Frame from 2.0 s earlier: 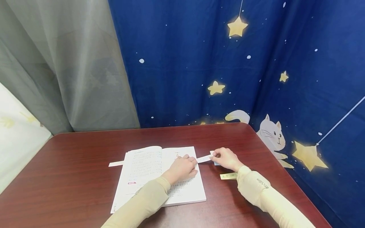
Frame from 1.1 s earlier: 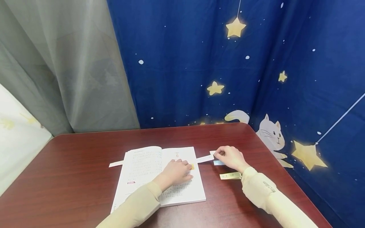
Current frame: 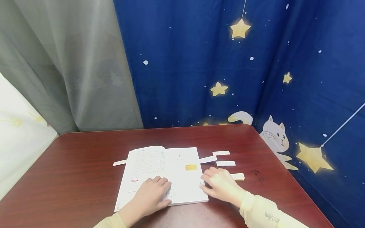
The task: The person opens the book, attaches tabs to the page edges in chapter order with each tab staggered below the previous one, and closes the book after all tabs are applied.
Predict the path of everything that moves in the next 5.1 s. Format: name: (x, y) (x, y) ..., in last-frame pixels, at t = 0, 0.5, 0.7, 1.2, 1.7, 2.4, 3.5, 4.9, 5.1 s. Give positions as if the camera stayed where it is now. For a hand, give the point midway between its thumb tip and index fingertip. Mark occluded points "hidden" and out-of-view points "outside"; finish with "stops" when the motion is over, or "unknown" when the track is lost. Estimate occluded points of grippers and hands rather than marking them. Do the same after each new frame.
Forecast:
light blue sticky tab: (208, 160) (208, 160) (208, 160) (208, 160) (207, 162) (204, 156) hidden (119, 167) (119, 167)
left hand: (167, 193) (167, 201) (168, 200) (168, 198) (168, 196) (169, 191) (152, 189) (166, 196) (170, 196)
right hand: (200, 184) (199, 197) stops

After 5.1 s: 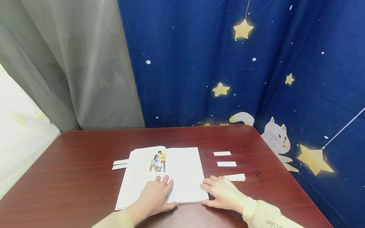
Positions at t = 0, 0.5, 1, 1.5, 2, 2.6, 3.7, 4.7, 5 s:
left hand: (170, 195) (171, 196) (172, 196) (170, 194) (171, 193) (167, 187) (151, 174) (141, 174) (136, 183)
right hand: (200, 196) (199, 196) (199, 195) (199, 195) (199, 196) (199, 196) (198, 196) (196, 192) (195, 190)

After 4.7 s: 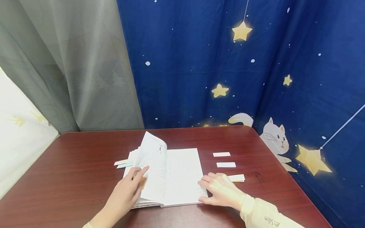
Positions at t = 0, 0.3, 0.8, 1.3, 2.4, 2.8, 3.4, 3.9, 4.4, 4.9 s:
left hand: (141, 175) (136, 184) (134, 193) (137, 193) (138, 189) (139, 190) stops
right hand: (196, 193) (195, 191) (191, 186) (185, 178) (157, 164) (155, 166) (155, 174) (155, 181) (156, 187) (157, 196)

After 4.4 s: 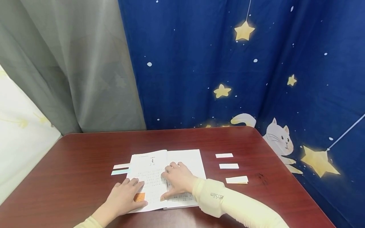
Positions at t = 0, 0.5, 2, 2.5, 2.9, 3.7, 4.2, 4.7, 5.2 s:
left hand: (141, 195) (142, 194) (143, 188) (159, 170) (174, 168) (202, 166) (215, 173) (223, 181) (225, 184)
right hand: (158, 189) (159, 198) (165, 194) (190, 175) (209, 166) (233, 165) (239, 170) (240, 178) (238, 182)

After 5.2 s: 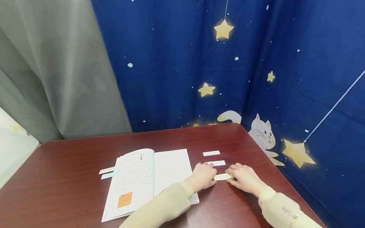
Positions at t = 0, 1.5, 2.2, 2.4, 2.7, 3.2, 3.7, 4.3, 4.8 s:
yellow sticky tab pad: (223, 177) (224, 179) (223, 175) (221, 173) (215, 173) (212, 172) (202, 171) (187, 171) (184, 173)
left hand: (211, 181) (212, 178) (210, 173) (208, 172) (204, 169) (200, 169) (188, 170) (176, 173) (174, 175)
right hand: (223, 178) (224, 181) (224, 177) (222, 175) (218, 173) (215, 173) (203, 171) (193, 171) (190, 172)

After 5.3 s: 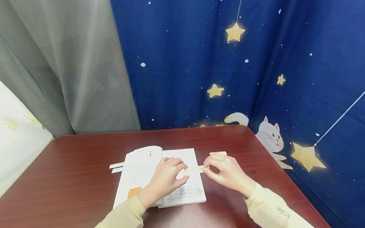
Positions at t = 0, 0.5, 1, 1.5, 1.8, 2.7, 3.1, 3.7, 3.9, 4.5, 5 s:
yellow sticky tab pad: (197, 169) (199, 170) (202, 171) (202, 171) (202, 171) (208, 171) (221, 172) (233, 186) (235, 186) (231, 183) (232, 183)
single yellow sticky tab: (196, 168) (197, 171) (199, 172) (198, 173) (199, 174) (210, 166) (223, 160) (235, 157) stops
left hand: (184, 173) (186, 174) (189, 174) (189, 175) (189, 175) (195, 173) (207, 174) (220, 185) (222, 186) (219, 185) (218, 186)
right hand: (201, 170) (203, 172) (204, 176) (203, 178) (202, 181) (216, 168) (230, 162) (242, 160) stops

